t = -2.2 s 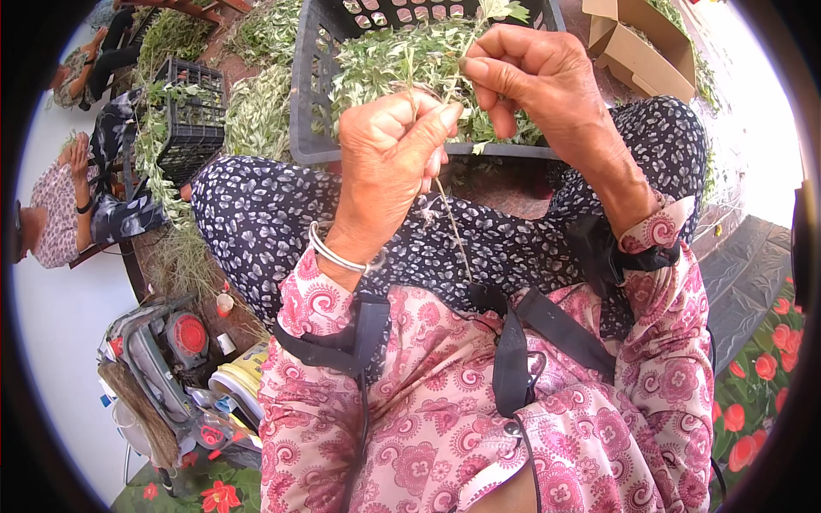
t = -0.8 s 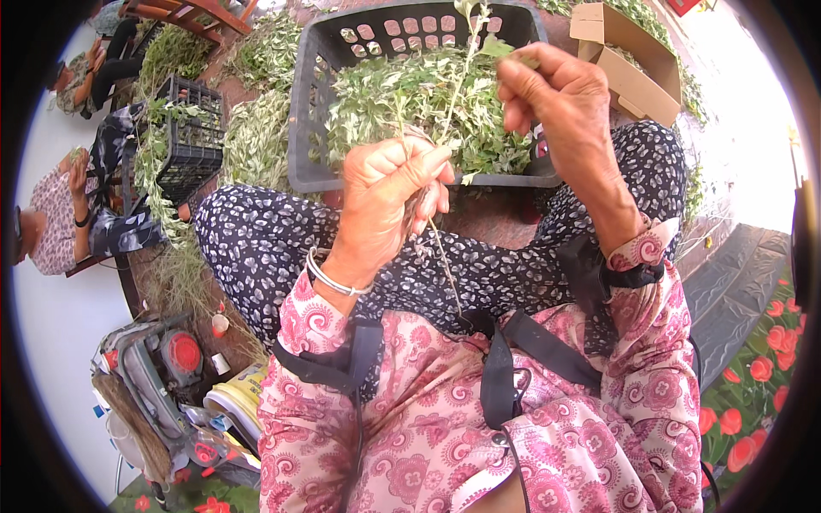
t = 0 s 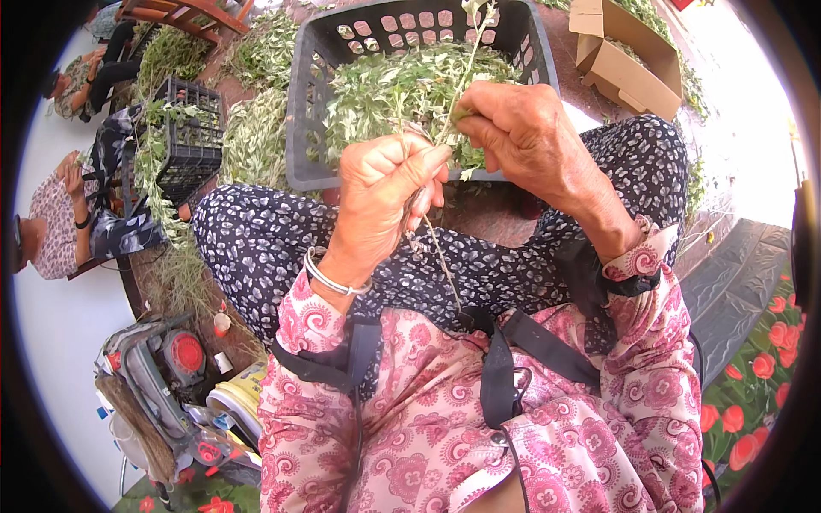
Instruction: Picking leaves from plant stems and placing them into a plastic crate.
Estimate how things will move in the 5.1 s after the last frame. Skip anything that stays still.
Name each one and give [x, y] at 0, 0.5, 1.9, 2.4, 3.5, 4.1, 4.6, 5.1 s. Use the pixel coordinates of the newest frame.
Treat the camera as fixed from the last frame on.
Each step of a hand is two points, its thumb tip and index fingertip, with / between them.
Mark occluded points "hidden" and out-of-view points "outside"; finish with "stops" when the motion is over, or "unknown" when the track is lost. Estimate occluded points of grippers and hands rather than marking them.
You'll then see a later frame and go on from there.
thin forked plant stem: [443, 136] [446, 142] [449, 143] [434, 136] [445, 147] [376, 174] [169, 353] hidden
left hand: [440, 150]/[441, 178] [452, 159]/[448, 176] [445, 141]/[449, 177] [434, 143]/[433, 178] [452, 160]/[444, 182] [361, 109]/[374, 144] [142, 347]/[150, 347] [322, 358]/[325, 356]
right hand: [468, 119]/[476, 119] [503, 36]/[510, 5] [526, 41]/[529, 37] [527, 33]/[526, 18] [515, 47]/[511, 36] [539, 29]/[558, 40] [515, 67]/[530, 73] [499, 92]/[513, 95]

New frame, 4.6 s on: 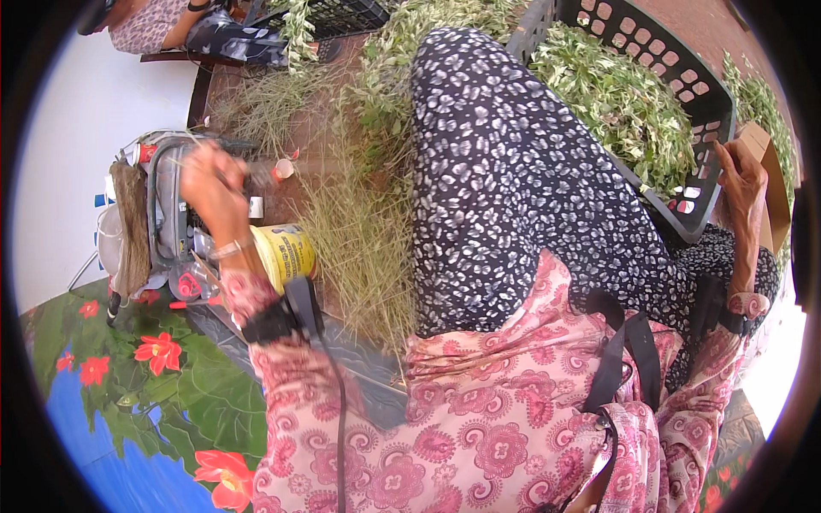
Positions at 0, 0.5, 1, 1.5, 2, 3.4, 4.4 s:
bunch of leafy sprigs: hidden hidden hidden hidden [444, 135] [340, 136] [281, 166]
long leafy plant stems: hidden hidden hidden hidden hidden [259, 115] [251, 49]
left hand: [207, 141]/[216, 146] [383, 258]/[383, 258] [412, 184]/[412, 185] [439, 160]/[429, 156] [449, 153]/[440, 151] [322, 127]/[328, 122] [264, 108]/[272, 116]
right hand: [720, 146]/[723, 158] [698, 151]/[702, 160] [689, 168]/[694, 175] [694, 175]/[696, 178] [701, 181]/[701, 181] [678, 172]/[681, 180] [686, 157]/[689, 164]

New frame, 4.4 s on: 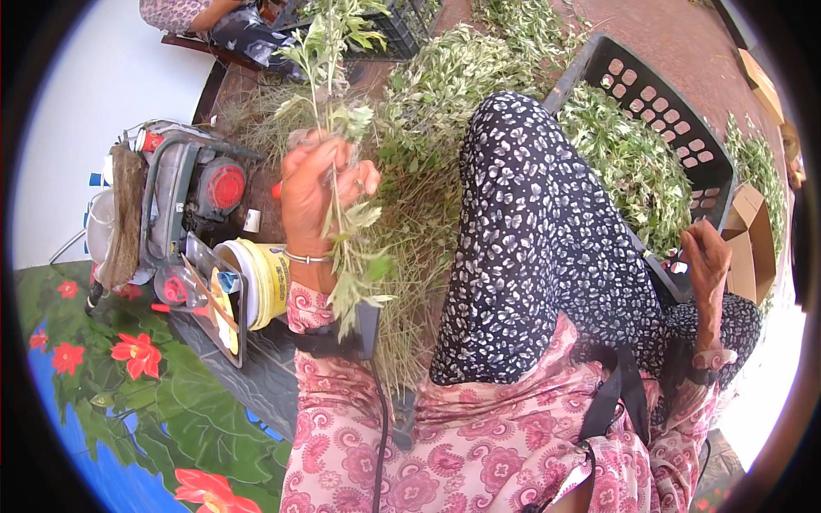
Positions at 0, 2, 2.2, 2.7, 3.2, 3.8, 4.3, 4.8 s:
bunch of leafy sprigs: [337, 205] [631, 183] [640, 200] [661, 253] [701, 236] [712, 244] stops
long leafy plant stems: [323, 71] [626, 75] [638, 88] [657, 128] [587, 143] [574, 96] [537, 148] [596, 167]
left hand: [327, 139]/[335, 150] [641, 123]/[635, 123] [651, 136]/[651, 134] [683, 179]/[670, 178] [610, 153]/[603, 161] [560, 99]/[550, 105] [529, 135]/[528, 126] [550, 52]/[547, 59]
right hand: [687, 234]/[688, 240] [773, 226]/[754, 209] [737, 212]/[721, 214] [662, 229]/[663, 237] [712, 207]/[705, 215] [722, 220]/[717, 219] [725, 228]/[719, 227] [716, 233]/[711, 232]

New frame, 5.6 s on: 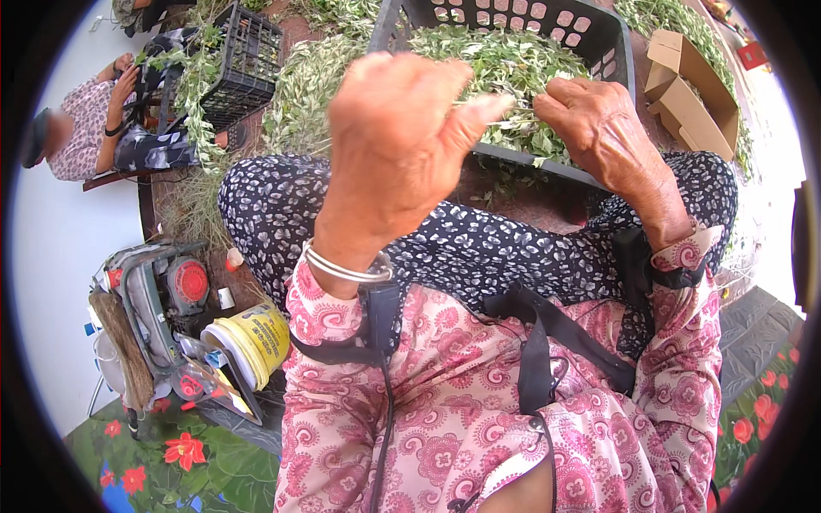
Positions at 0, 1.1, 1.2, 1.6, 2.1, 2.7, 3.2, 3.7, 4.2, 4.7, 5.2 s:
bunch of leafy sprigs: [520, 113] [517, 63] [519, 64] [523, 71] [516, 69] [532, 75] [528, 79] [550, 95] [526, 85] [510, 75] [535, 80]
left hand: [469, 80]/[457, 60] [490, 101]/[495, 118] [492, 100]/[497, 117] [497, 104]/[502, 121] [500, 98]/[507, 122] [509, 107]/[513, 132] [505, 110]/[507, 133] [518, 119]/[523, 147] [503, 106]/[512, 131] [495, 108]/[494, 129] [515, 119]/[511, 137]
right hand: [563, 120]/[554, 110] [572, 56]/[568, 33] [563, 59]/[556, 45] [550, 76]/[556, 72] [580, 68]/[583, 66] [567, 75]/[569, 61] [589, 48]/[584, 39] [589, 64]/[562, 54] [575, 71]/[566, 69] [609, 49]/[605, 39] [588, 45]/[589, 28]

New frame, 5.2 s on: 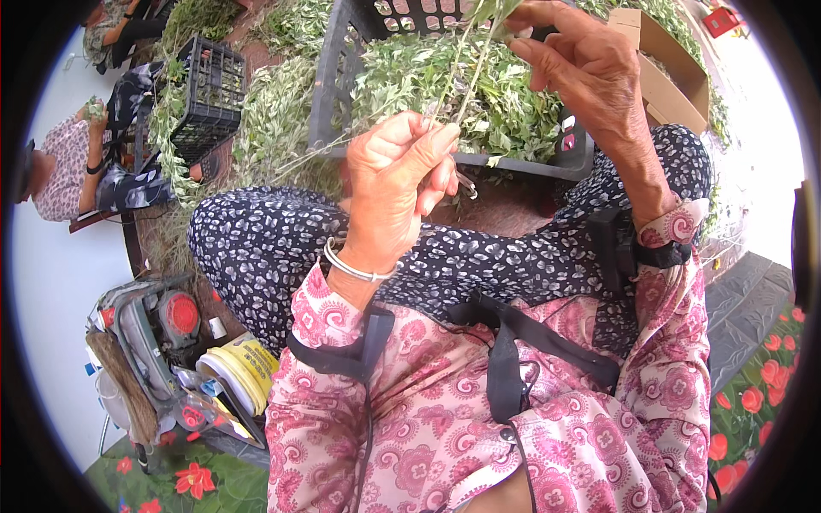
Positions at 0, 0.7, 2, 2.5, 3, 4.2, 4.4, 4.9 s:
bunch of leafy sprigs: [462, 83] [455, 83] [457, 80] [480, 79] [503, 88] [461, 76] [452, 74] [477, 76]
left hand: [447, 127]/[446, 146] [442, 134]/[438, 147] [444, 132]/[444, 137] [441, 121]/[460, 128] [460, 135]/[482, 147] [441, 114]/[460, 109] [429, 116]/[447, 111] [445, 127]/[445, 112]
right hand: [515, 35]/[516, 17] [554, 26]/[570, 16] [535, 34]/[539, 16] [510, 52]/[512, 62] [545, 28]/[537, 32] [535, 45]/[539, 41] [579, 23]/[589, 20] [560, 17]/[549, 23]

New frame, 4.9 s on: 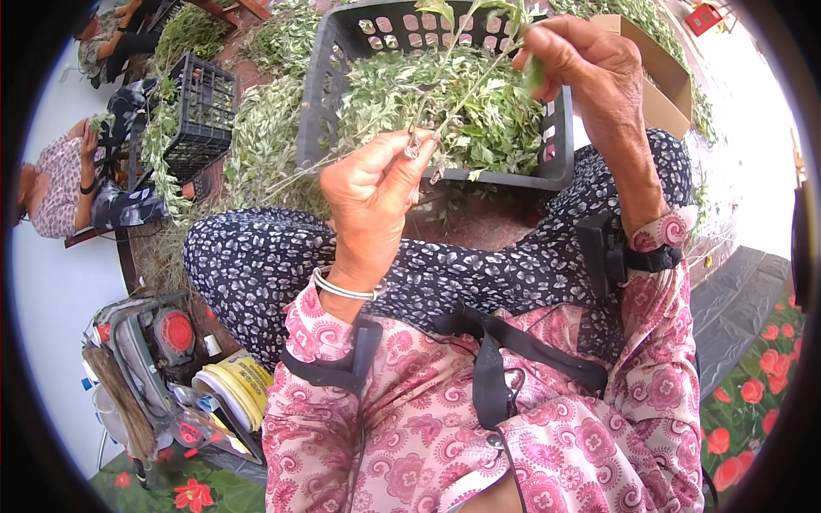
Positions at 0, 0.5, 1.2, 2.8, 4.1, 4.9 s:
bunch of leafy sprigs: [452, 97] [452, 98] [425, 97] [434, 121] [431, 128] [423, 117]
left hand: [423, 147]/[423, 133] [421, 146]/[422, 133] [392, 153]/[414, 149] [404, 159]/[424, 163] [395, 174]/[418, 169] [381, 165]/[399, 155]
right hand: [529, 34]/[521, 41] [525, 60]/[526, 53] [591, 14]/outside [528, 79]/[533, 77] [548, 77]/[539, 73] [551, 60]/[542, 34]

